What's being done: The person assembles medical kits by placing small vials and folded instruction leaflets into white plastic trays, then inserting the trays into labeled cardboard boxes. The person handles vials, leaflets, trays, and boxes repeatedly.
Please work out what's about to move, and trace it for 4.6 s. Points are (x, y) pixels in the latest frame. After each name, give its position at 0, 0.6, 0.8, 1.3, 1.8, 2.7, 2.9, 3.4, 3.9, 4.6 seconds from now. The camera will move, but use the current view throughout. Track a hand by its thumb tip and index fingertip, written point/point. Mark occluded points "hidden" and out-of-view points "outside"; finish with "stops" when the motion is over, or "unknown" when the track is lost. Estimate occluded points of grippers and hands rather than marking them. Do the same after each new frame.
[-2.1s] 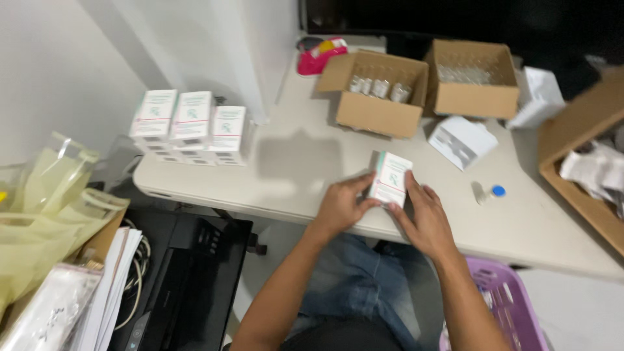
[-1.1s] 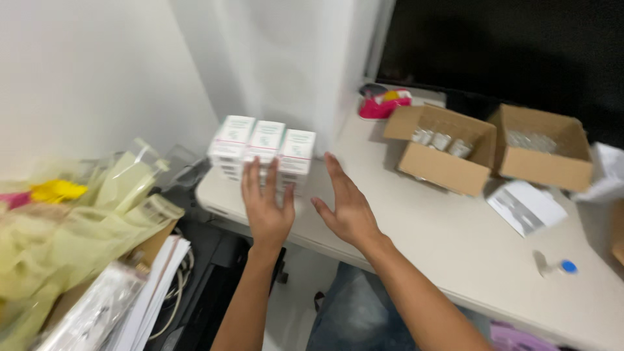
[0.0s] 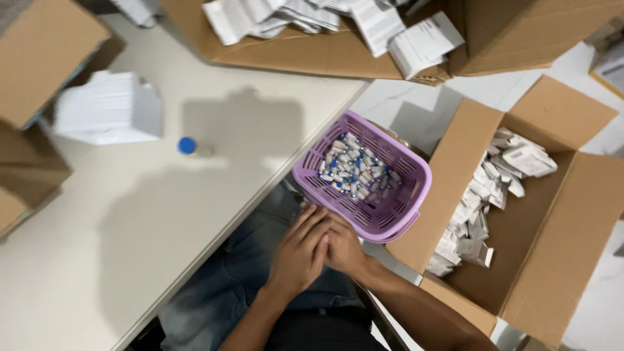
white Rx medicine carton with open flap: hidden hidden hidden hidden hidden hidden hidden hidden (456, 223) (411, 181)
left hand: (325, 237)/(328, 218) (313, 264)/(292, 230) (274, 289)/(243, 265) (270, 258)/(239, 229) (406, 232)/(408, 199) (396, 239)/(396, 232) (391, 246)/(390, 240) (396, 251)/(394, 244) (392, 248)/(390, 240) (383, 250)/(377, 213)
right hand: (308, 240)/(303, 220) (294, 240)/(295, 233) (249, 276)/(249, 268) (252, 254)/(249, 243) (403, 214)/(407, 207) (447, 201)/(449, 198) (442, 195)/(440, 192) (444, 204)/(443, 205) (449, 224)/(449, 227) (416, 234)/(425, 239)

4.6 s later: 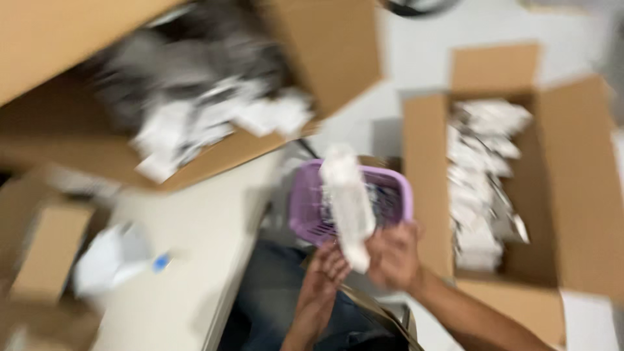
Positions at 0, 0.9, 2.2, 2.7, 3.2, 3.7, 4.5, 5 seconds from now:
white Rx medicine carton with open flap: (348, 207) outside outside outside outside outside outside outside
left hand: (336, 283)/(332, 245) outside outside outside outside outside outside outside
right hand: (371, 254)/(377, 257) outside outside outside outside outside outside outside

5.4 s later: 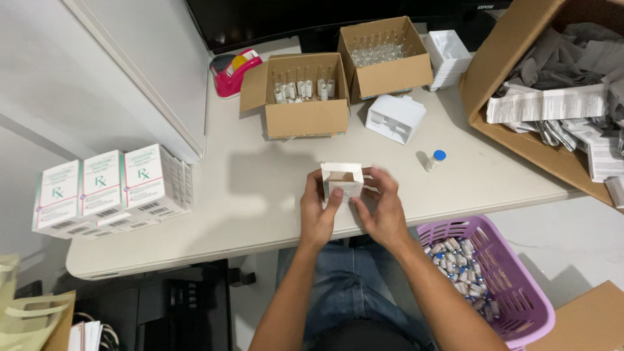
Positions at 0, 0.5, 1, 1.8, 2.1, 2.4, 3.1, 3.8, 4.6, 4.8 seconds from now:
white Rx medicine carton with open flap: (342, 184) (339, 187) (339, 189) (339, 179) (340, 185) (341, 189) (312, 170) (292, 187) stops
glass vial with blue cap: (436, 161) (436, 161) (436, 161) (436, 161) (436, 161) (436, 161) (436, 161) (436, 161) (348, 180) (348, 180)
left hand: (342, 188)/(330, 171) (327, 176)/(334, 175) (312, 179)/(333, 170) (319, 176)/(324, 162) (317, 177)/(326, 171) (316, 181)/(325, 165) (319, 185)/(291, 159) (382, 196)/(376, 161) (354, 186)/(347, 163) (354, 186)/(346, 161)
right hand: (353, 200)/(366, 171) (358, 204)/(344, 179) (348, 201)/(364, 174) (357, 189)/(356, 160) (357, 190)/(356, 163) (348, 196)/(359, 156) (355, 200)/(360, 157) (425, 164)/(455, 137) (403, 132)/(399, 118) (409, 129)/(402, 121)

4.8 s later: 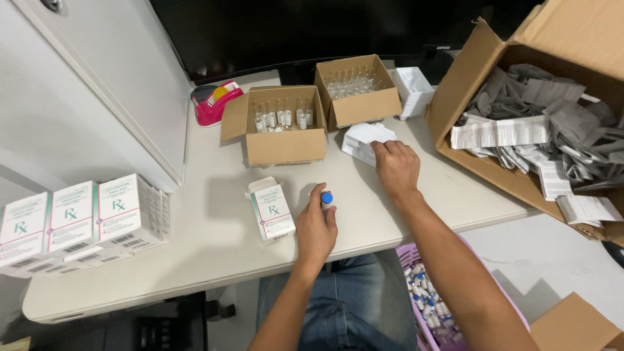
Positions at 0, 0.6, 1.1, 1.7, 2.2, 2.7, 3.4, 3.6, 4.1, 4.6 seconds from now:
stack of white plastic trays: (368, 142) (365, 143) (366, 142) (366, 143) (365, 142) (362, 142) (377, 135) (378, 134) (381, 135) (392, 143)
right hand: (380, 150)/(374, 143) (377, 158)/(375, 156) (378, 159)/(375, 155) (379, 160)/(376, 155) (378, 152)/(376, 146) (378, 148)/(382, 148) (385, 154)/(381, 141) (387, 156)/(380, 142) (390, 161)/(384, 148) (402, 157)/(397, 144)

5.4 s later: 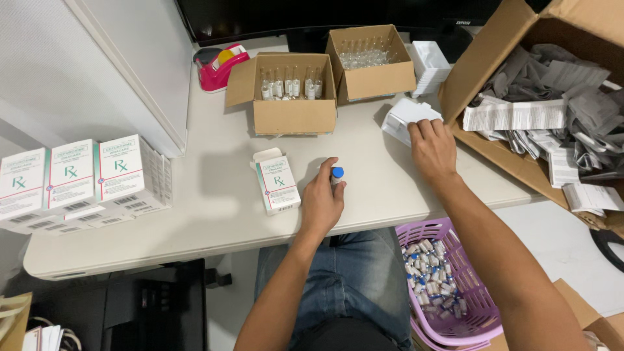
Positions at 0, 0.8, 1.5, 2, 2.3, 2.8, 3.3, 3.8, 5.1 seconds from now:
glass vial with blue cap: (336, 176) (330, 170) (342, 175) (349, 182) (351, 175) (357, 173) (361, 177) (366, 179) (355, 216)
single white plastic tray: hidden (362, 159) (342, 169) (345, 173) (342, 172) (353, 167) (364, 170) (363, 174) (351, 209)
left hand: (343, 184)/(335, 158) (340, 178)/(328, 160) (346, 184)/(336, 161) (353, 185)/(340, 168) (349, 184)/(340, 168) (348, 183)/(332, 155) (356, 190)/(352, 172) (357, 192)/(347, 169) (344, 205)/(332, 183)
right hand: (417, 135)/(412, 125) (373, 162)/(381, 154) (353, 185)/(360, 155) (347, 197)/(349, 167) (350, 194)/(353, 164) (356, 184)/(361, 160) (371, 172)/(378, 161) (360, 181)/(367, 161) (350, 215)/(360, 202)

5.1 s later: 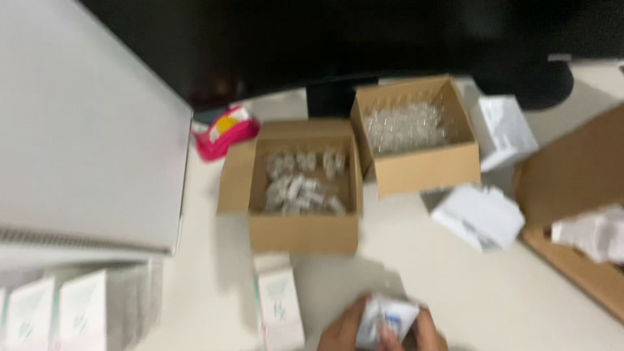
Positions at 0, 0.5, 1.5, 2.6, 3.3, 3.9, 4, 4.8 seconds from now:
white Rx medicine carton with open flap: (279, 307) (279, 307) (279, 307) (300, 326) (291, 342) stops
glass vial with blue cap: (391, 328) (387, 313) stops
single white plastic tray: (386, 323) (385, 313) (379, 305) stops
clear glass ampoule with white label: hidden hidden hidden hidden hidden (383, 322) (380, 317) (372, 310)
left hand: (378, 326)/(364, 287) outside/(358, 288) outside/(335, 335) outside/(294, 304) (336, 159)/(339, 151) (381, 324)/(370, 287) (380, 338)/(364, 296) (378, 343)/(371, 314)
right hand: (385, 323)/(398, 301) (389, 318)/(403, 285) (394, 324)/(398, 303) (379, 326)/(378, 300) (383, 332)/(385, 301) (384, 337)/(397, 311) (384, 336)/(396, 313) (373, 338)/(376, 314)

